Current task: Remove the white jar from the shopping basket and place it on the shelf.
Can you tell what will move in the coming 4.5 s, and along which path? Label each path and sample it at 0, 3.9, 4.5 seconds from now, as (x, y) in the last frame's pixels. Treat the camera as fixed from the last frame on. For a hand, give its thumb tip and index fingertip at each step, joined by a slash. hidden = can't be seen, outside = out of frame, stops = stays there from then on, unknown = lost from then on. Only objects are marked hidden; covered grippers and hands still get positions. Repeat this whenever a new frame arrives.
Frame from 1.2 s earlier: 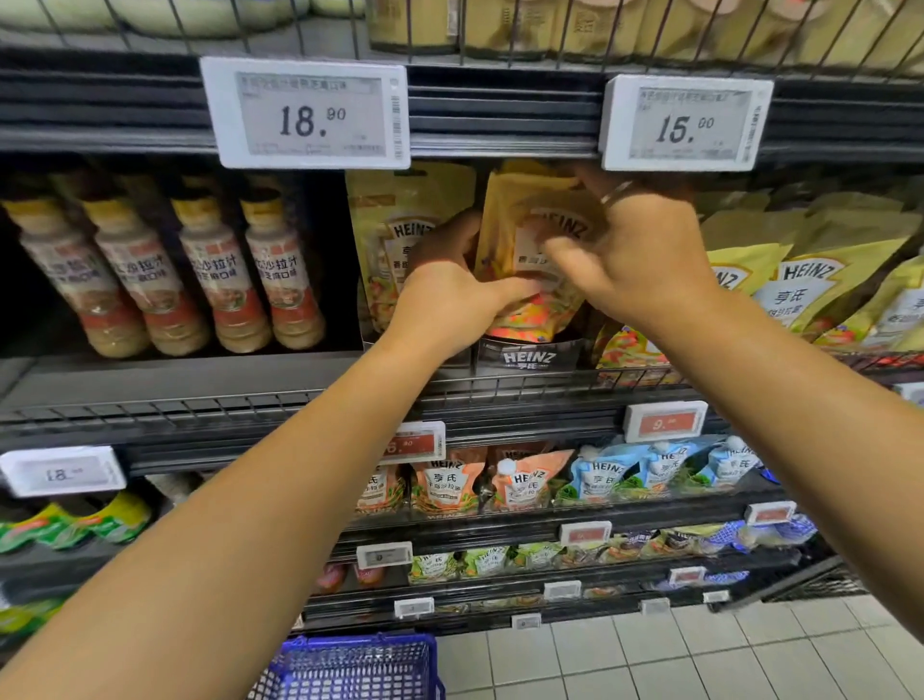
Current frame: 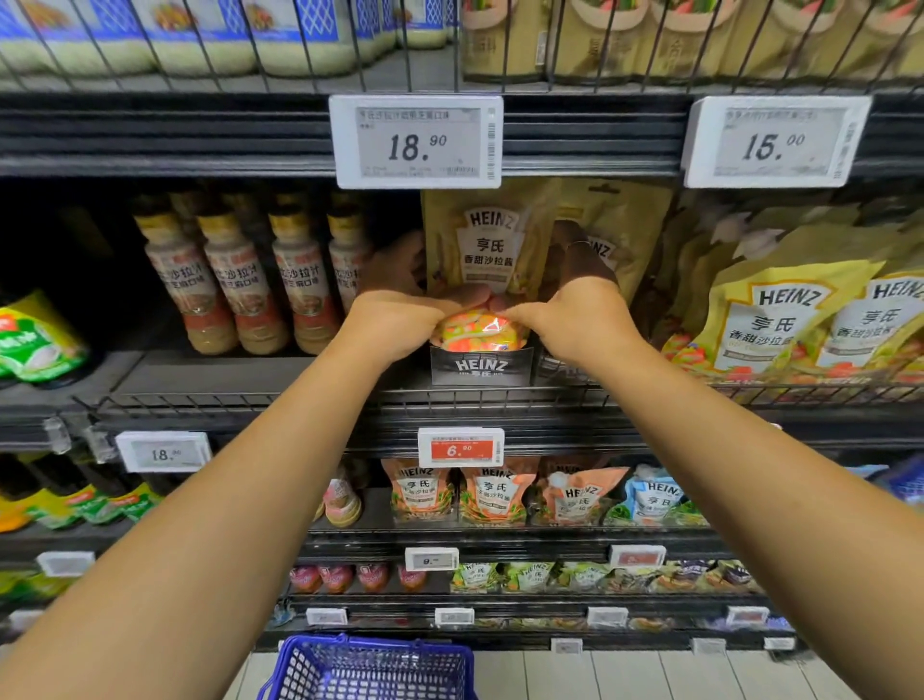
box of yellow Heinz dressing pouches: (603, 274) (596, 296) (606, 292)
left hand: (492, 295)/(454, 245) (494, 299)/(461, 331) (465, 324)/(434, 330)
right hand: (497, 305)/(541, 314) (588, 274)/(654, 267) (582, 345)/(577, 343)

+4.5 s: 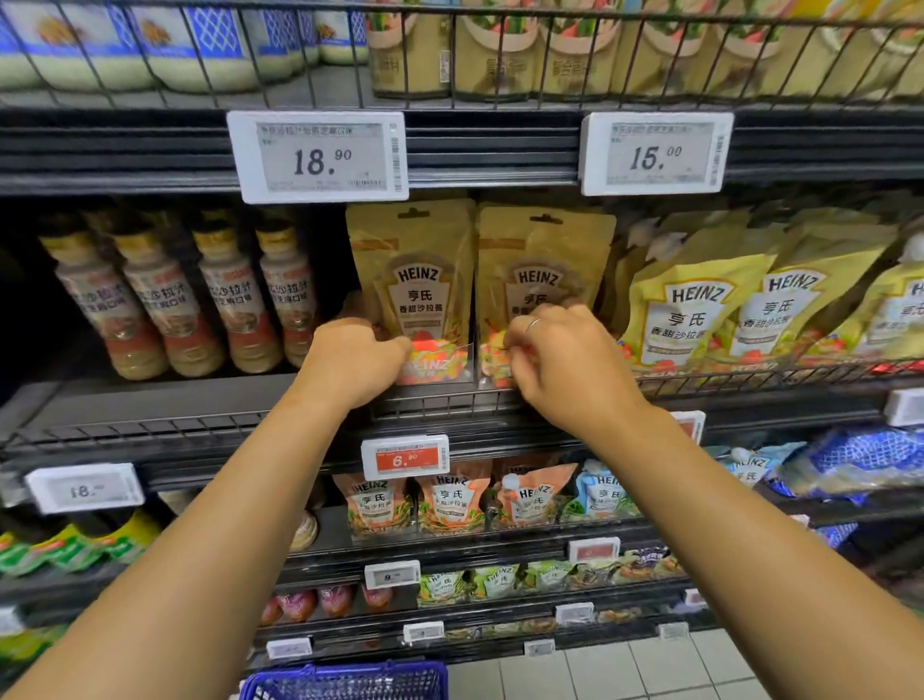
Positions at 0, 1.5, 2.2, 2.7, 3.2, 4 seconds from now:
box of yellow Heinz dressing pouches: (540, 296) (545, 314) (547, 306) (541, 311) (547, 300) (547, 300)
left hand: (406, 333)/(376, 341) (439, 353)/(387, 334) (393, 300)/(373, 314) (420, 326)/(384, 303) (441, 379)/(447, 365) (435, 382)/(440, 369)
right hand: (518, 348)/(514, 346) (510, 320)/(533, 264) (515, 278)/(527, 207) (527, 275)/(553, 209) (537, 369)/(529, 361) (544, 385)/(536, 364)

